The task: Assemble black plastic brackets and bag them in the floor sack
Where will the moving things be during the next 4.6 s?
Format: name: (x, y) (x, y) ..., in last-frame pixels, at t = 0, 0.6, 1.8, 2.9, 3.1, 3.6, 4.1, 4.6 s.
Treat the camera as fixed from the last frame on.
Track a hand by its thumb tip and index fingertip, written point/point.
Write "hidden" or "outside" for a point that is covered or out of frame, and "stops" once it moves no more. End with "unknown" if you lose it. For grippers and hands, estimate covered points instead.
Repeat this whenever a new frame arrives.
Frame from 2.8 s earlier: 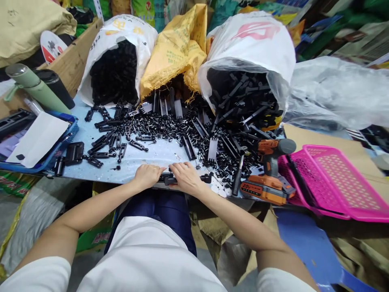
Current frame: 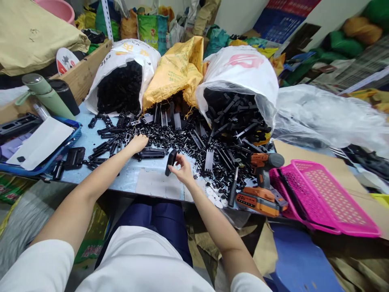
black plastic bracket: (171, 162) (166, 175) (165, 176) (156, 178) (155, 181) stops
long black plastic strip: hidden hidden hidden hidden (242, 140) (178, 200) (170, 190) (171, 186)
left hand: (144, 142)/(147, 142) (155, 167)/(157, 161) (158, 170)/(161, 160) (155, 179)/(161, 174) (170, 182)/(167, 169) (169, 183)/(170, 180) (166, 197)/(165, 179) (167, 193)/(165, 181)
right hand: (169, 164)/(171, 156) (167, 162)/(164, 155) (162, 171)/(162, 156) (243, 139)/(240, 142) (233, 142)/(239, 137) (182, 185)/(169, 200) (174, 195)/(178, 190) (176, 190)/(181, 186)

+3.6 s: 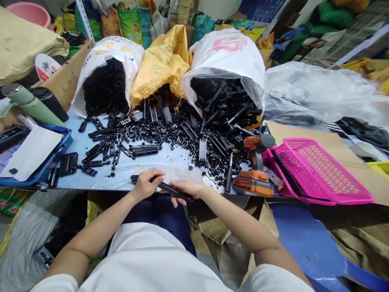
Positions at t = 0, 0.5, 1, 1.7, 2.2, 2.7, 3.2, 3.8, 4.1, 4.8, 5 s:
black plastic bracket: (143, 178) (146, 178) (147, 177) (156, 173) (153, 173) (155, 174) (155, 173) (156, 174) (158, 174) (162, 176) (162, 178)
long black plastic strip: (173, 191) (167, 184) (167, 180) (178, 178) (178, 178) (178, 178) (178, 178) (171, 178) stops
left hand: (159, 176)/(162, 174) (162, 191)/(160, 174) (162, 187)/(160, 175) (157, 154)/(156, 153) (141, 169)/(138, 171) (141, 173)/(146, 170) (140, 175)/(144, 170) (164, 184)/(164, 171) stops
right hand: (174, 177)/(163, 193) (170, 188)/(174, 183) (171, 182)/(176, 178) (177, 143)/(177, 142) (178, 150)/(178, 147) (175, 151)/(175, 149) (171, 162)/(170, 162) (165, 175)/(167, 176) (168, 172)/(169, 174) (168, 181)/(166, 170) (169, 182)/(166, 172)

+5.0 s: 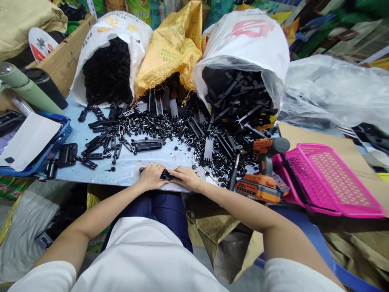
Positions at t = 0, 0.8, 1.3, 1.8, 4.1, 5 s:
black plastic bracket: (164, 174) (173, 239) (156, 170) (146, 150) stops
long black plastic strip: (173, 177) (186, 247) hidden hidden hidden hidden
black plastic bracket: hidden hidden hidden (172, 114) (152, 170) (150, 173)
left hand: (168, 180)/(165, 169) (156, 222)/(162, 223) (161, 173)/(162, 160) (110, 130)/(106, 131) (155, 172)/(160, 166) (163, 184)/(161, 174)
right hand: (172, 180)/(168, 170) (190, 236)/(181, 221) (165, 129)/(167, 124) (174, 123)/(175, 121) unknown

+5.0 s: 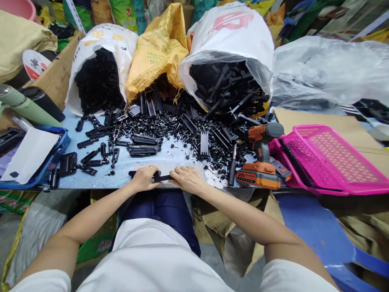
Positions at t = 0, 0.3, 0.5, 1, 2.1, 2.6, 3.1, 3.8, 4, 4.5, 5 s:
black plastic bracket: (148, 174) (156, 174) (156, 174) (150, 173) (162, 176) (161, 174) (169, 222) (145, 161) stops
long black plastic strip: (164, 178) (175, 177) (175, 177) (168, 176) (171, 178) (171, 176) (186, 223) hidden hidden hidden hidden
black plastic bracket: hidden hidden hidden hidden hidden hidden hidden (176, 123) (163, 143) (155, 175) (161, 175)
short black plastic link: hidden hidden hidden hidden hidden hidden hidden hidden (108, 148) (128, 163) (147, 170)
left hand: (161, 182)/(158, 173) (173, 161)/(175, 154) (171, 147)/(174, 148) (133, 167)/(137, 165) (164, 183)/(162, 173) (158, 177)/(153, 173) unknown
right hand: (170, 181)/(173, 176) (179, 163)/(182, 160) (184, 156)/(183, 156) (168, 171)/(167, 174) (170, 181)/(164, 172) (170, 180)/(177, 172) (167, 194)/(150, 185) (178, 129)/(181, 123) (166, 145)/(166, 136) (157, 183)/(154, 173) (160, 166)/(156, 157)

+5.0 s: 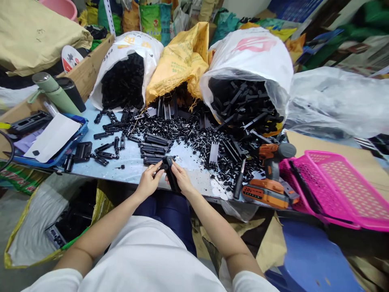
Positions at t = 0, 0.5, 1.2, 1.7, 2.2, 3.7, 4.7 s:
black plastic bracket: (172, 175) (169, 172) (167, 176) (164, 175) (161, 175) (160, 175) (169, 177)
short black plastic link: (159, 168) (163, 165) hidden hidden hidden (151, 182) hidden
long black plastic strip: hidden hidden (232, 145) (186, 167) (177, 189) (185, 182) (178, 179)
left hand: (161, 170)/(163, 161) (162, 168)/(164, 157) (163, 175)/(172, 173) (170, 158)/(173, 157) (175, 187)/(175, 174) (145, 170)/(144, 168) (170, 184)/(172, 174)
right hand: (172, 167)/(168, 157) (170, 174)/(168, 159) (237, 137)/(236, 136) (195, 167)/(188, 164) (181, 193)/(186, 190) (183, 154)/(183, 151) (177, 178)/(172, 171)

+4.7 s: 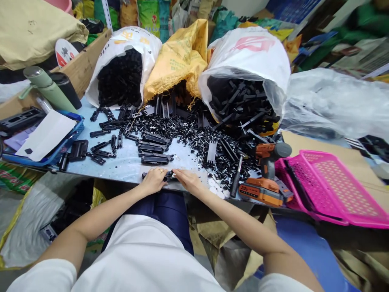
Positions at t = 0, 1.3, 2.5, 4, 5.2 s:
black plastic bracket: (167, 175) (174, 227) (153, 158) stops
long black plastic strip: (176, 178) (190, 240) hidden hidden hidden
black plastic bracket: hidden hidden (159, 103) (171, 169) (168, 174)
left hand: (168, 183)/(170, 173) (155, 224)/(171, 214) (141, 138)/(143, 136) (165, 173)/(168, 163) (162, 174)/(171, 170)
right hand: (175, 177)/(170, 170) (170, 207)/(159, 198) (159, 111)/(163, 107) (172, 175)/(169, 161) (226, 117)/(229, 120)

